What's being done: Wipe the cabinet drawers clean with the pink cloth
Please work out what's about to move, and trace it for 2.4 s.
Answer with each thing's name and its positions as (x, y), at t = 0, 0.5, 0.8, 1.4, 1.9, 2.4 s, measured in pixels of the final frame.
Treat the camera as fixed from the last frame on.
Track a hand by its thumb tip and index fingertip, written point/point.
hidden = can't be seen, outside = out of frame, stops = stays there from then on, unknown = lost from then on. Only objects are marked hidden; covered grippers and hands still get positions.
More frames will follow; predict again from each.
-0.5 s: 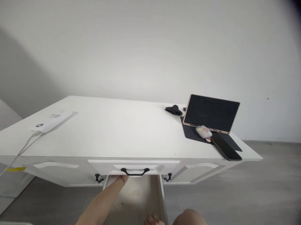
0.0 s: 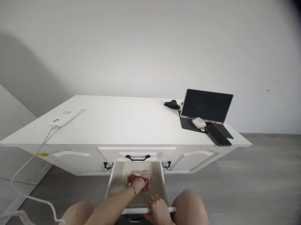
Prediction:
pink cloth: (141, 181) (142, 186) (152, 177) hidden hidden hidden
left hand: (144, 183)/(147, 183) (147, 199)/(149, 200) (152, 184)/(156, 185) unknown
right hand: (146, 216)/(147, 206) (146, 218)/(146, 208) (148, 210)/(147, 209) unknown

